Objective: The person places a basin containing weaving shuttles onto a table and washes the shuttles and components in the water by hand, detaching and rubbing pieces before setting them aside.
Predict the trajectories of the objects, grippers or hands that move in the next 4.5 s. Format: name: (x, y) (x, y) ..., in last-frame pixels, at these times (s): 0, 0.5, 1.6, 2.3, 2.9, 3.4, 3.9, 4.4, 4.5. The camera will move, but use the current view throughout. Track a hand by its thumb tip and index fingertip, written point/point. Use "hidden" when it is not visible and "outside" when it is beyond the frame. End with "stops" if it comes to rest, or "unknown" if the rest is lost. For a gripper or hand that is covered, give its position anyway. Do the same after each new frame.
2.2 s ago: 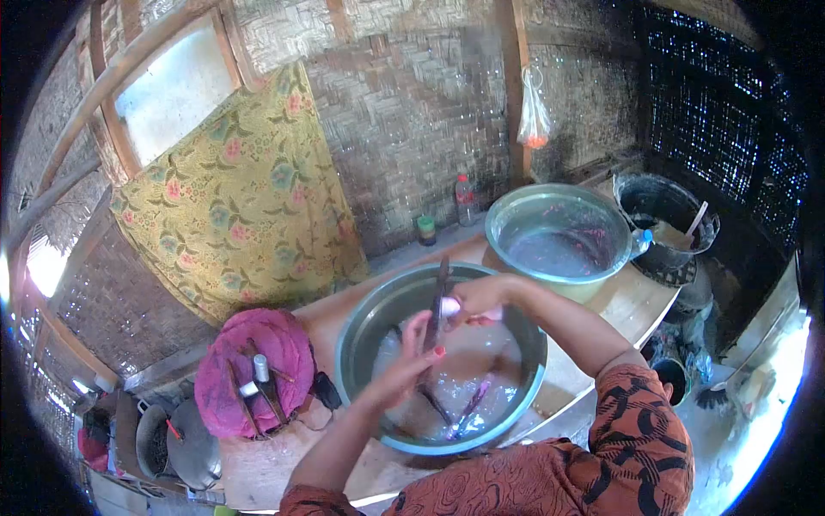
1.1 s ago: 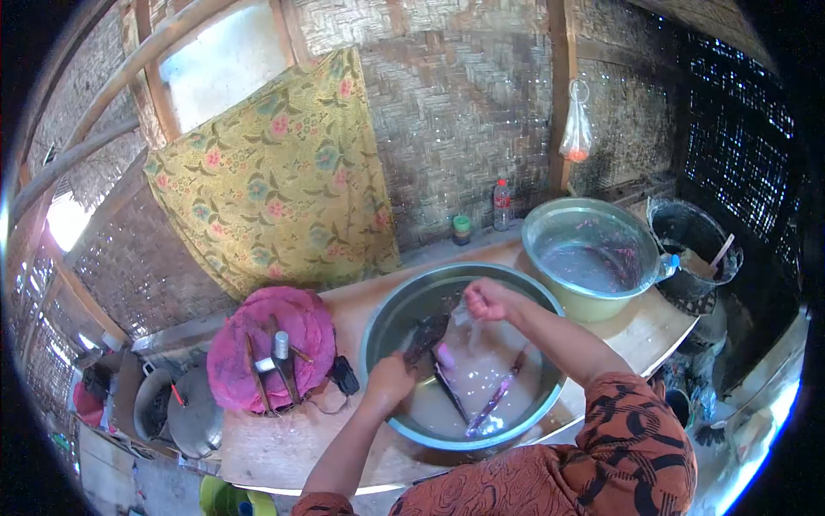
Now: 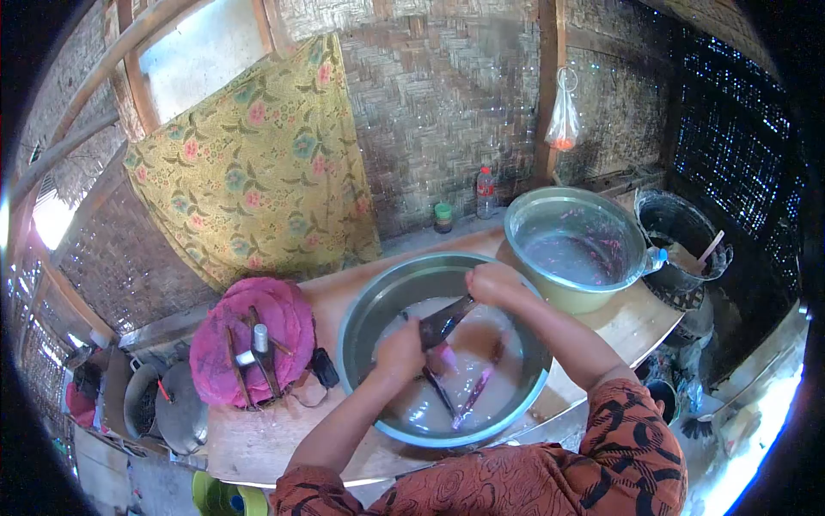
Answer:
dark wooden shuttle with pink tube: (434, 329) (407, 322) (426, 307) (417, 329) (418, 335) (420, 336) (414, 333) stops
left hand: (422, 352)/(415, 332) (417, 349)/(415, 336) (432, 337)/(422, 319) (407, 334)/(429, 348) (411, 342)/(424, 356) stops
right hand: (469, 278)/(481, 288) (470, 296)/(465, 302) (436, 319)/(441, 313) (460, 300)/(453, 309) (438, 338)/(431, 332) (436, 335)/(433, 329) (432, 336)/(431, 333) (429, 345)/(423, 340) (429, 343)/(424, 338)

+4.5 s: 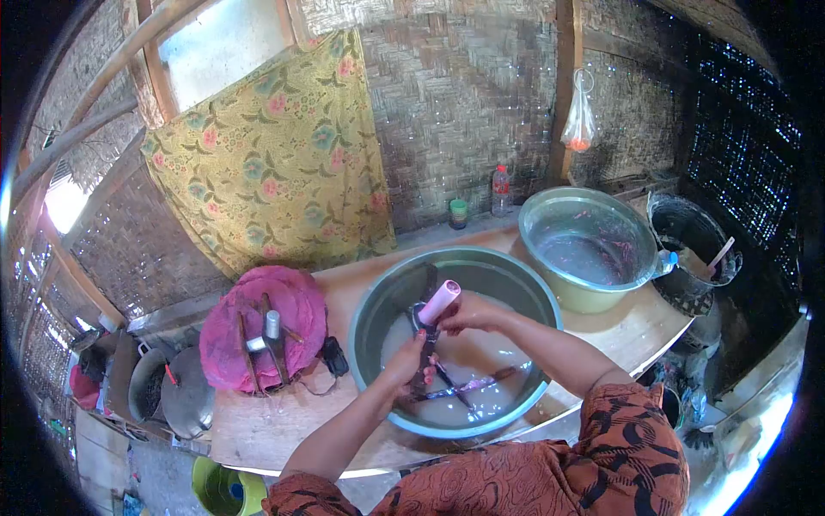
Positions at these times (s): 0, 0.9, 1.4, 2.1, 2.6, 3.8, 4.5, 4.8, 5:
dark wooden shuttle with pink tube: (425, 324) (418, 308) (433, 316) (445, 323) (429, 328) (451, 298) stops
left hand: (424, 333)/(433, 341) (427, 327)/(433, 328) (434, 333)/(439, 339) (443, 344)/(444, 350) (433, 350)/(433, 348) (445, 303)/(441, 304) (442, 305)/(446, 299) (443, 300)/(444, 295) (443, 296)/(440, 298)
right hand: (441, 333)/(436, 329) (439, 302)/(436, 306) (439, 295)/(440, 303) (444, 299)/(442, 303) (472, 291)/(468, 295) (454, 305)/(467, 309) (454, 309)/(465, 311) (454, 313)/(465, 312) (450, 320)/(460, 318)

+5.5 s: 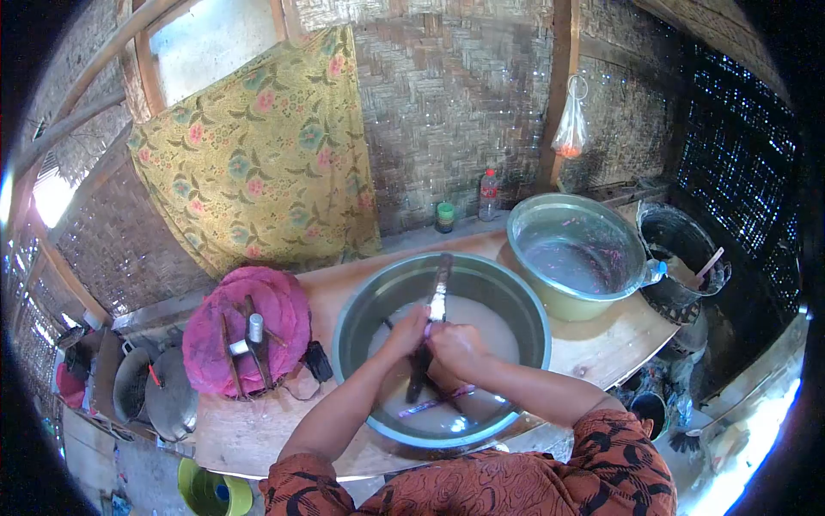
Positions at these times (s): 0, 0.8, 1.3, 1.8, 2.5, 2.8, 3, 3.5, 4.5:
dark wooden shuttle with pink tube: (431, 325) (419, 353) (428, 353) (407, 296) (409, 299) (418, 293) (420, 287) (420, 289) (230, 344)
left hand: (427, 311)/(425, 316) (413, 295)/(436, 311) (434, 315)/(431, 314) (369, 248)/(377, 261) (363, 250)/(366, 267) (386, 251)/(394, 266) (393, 249)/(403, 268) (391, 251)/(400, 262) (232, 341)/(232, 337)
right hand: (433, 341)/(441, 338) (413, 292)/(413, 301) (446, 289)/(446, 300) (440, 305)/(436, 311) (447, 317)/(446, 325) (443, 303)/(451, 331) (444, 311)/(446, 320) (432, 294)/(439, 304) (441, 309)/(441, 315)

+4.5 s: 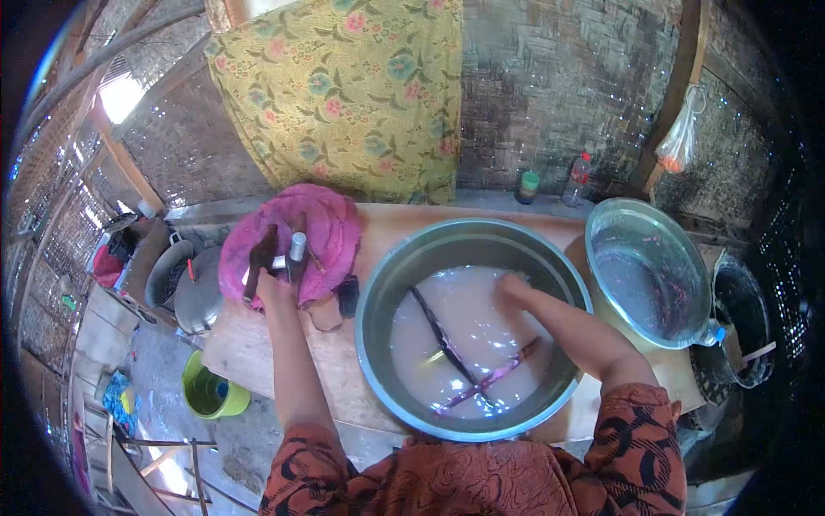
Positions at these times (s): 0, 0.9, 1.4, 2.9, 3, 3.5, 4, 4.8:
dark wooden shuttle with gold tube: (446, 347) (471, 330) (493, 287) (475, 344) (469, 333) (447, 336) (501, 308) (455, 267)
left hand: (266, 256)/(267, 252) (438, 223)/(455, 225) (486, 295)/(475, 281) (459, 347)/(450, 332) (456, 343)/(446, 331) (441, 348)/(439, 345) (489, 321)/(483, 312) (451, 276)/(447, 255)
right hand: (492, 285)/(489, 291) (468, 249)/(454, 266) (519, 204)/(501, 225) (469, 288)/(475, 288) (465, 301)/(474, 298) (458, 312)/(461, 316) (508, 292)/(501, 331) (499, 300)/(499, 332)

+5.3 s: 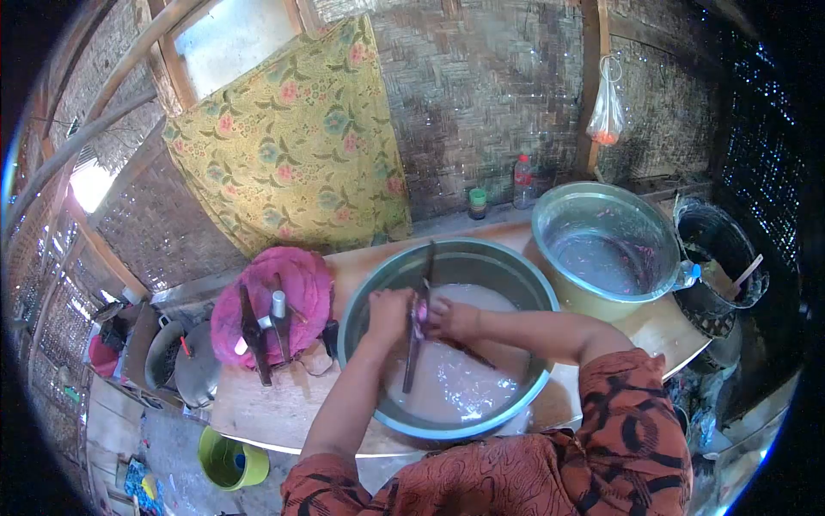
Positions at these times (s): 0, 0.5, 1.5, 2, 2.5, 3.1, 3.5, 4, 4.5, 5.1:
dark wooden shuttle with gold tube: (419, 315) (418, 341) (420, 340) (423, 338) (427, 332) (429, 324) (434, 326) (435, 323) (437, 319) (422, 294)
thin pink-stained stick: (467, 352) (445, 317) hidden hidden hidden hidden hidden hidden hidden (463, 304)
left hand: (407, 302)/(409, 301) (424, 339)/(419, 336) (429, 326)/(426, 321) (424, 316)/(425, 314) (441, 297)/(449, 300) (424, 308)/(426, 313) (429, 312)/(430, 320) (423, 311)/(422, 321) (424, 306)/(422, 315) (406, 268)/(407, 274)
right hand: (437, 333)/(433, 329) (489, 317)/(489, 312) (445, 354)/(444, 351) (440, 349)/(439, 347) (439, 357)/(439, 357) (440, 326)/(440, 334) (442, 352)/(441, 346) (439, 334)/(443, 338) (440, 340)/(441, 340) (462, 317)/(463, 319)

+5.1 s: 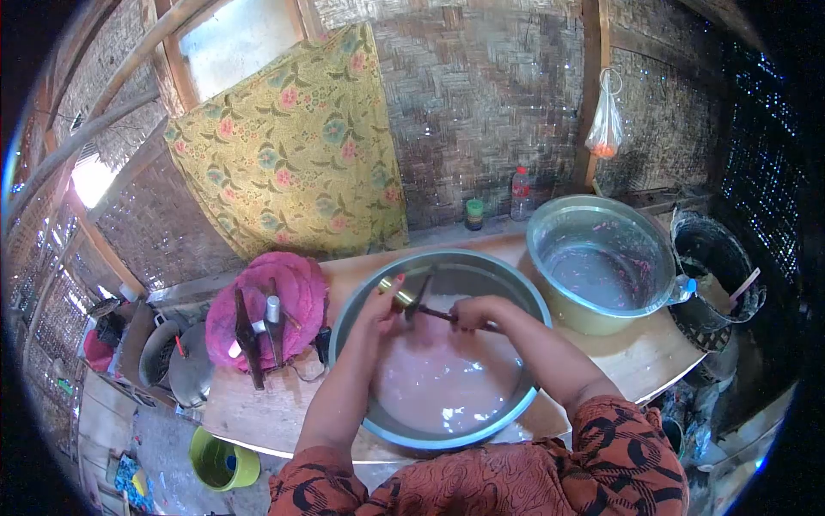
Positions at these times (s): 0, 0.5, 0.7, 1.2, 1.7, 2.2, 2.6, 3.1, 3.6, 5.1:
dark wooden shuttle with gold tube: (414, 304) (418, 340) (432, 345) (419, 346) (426, 337) (425, 331) (429, 336) (426, 334) (420, 282) (415, 329)
thin pink-stained stick: (451, 317) hidden hidden hidden hidden hidden hidden hidden (429, 359) (433, 398)
left hand: (399, 278)/(400, 284) (408, 338)/(401, 348) (415, 332)/(406, 343) (415, 331)/(400, 331) (418, 328)/(397, 326) (421, 322)/(406, 329) (422, 319)/(417, 324) (417, 318)/(414, 323) (409, 267)/(390, 265) (412, 307)/(411, 306)
right hand: (454, 328)/(455, 330) (443, 342)/(448, 340) (437, 353)/(437, 354) (437, 355)/(443, 353) (441, 366)/(445, 365) (437, 352)/(437, 346) (441, 363)/(438, 358) (440, 366)/(438, 360) (452, 375)/(457, 372) (428, 316)/(431, 307)

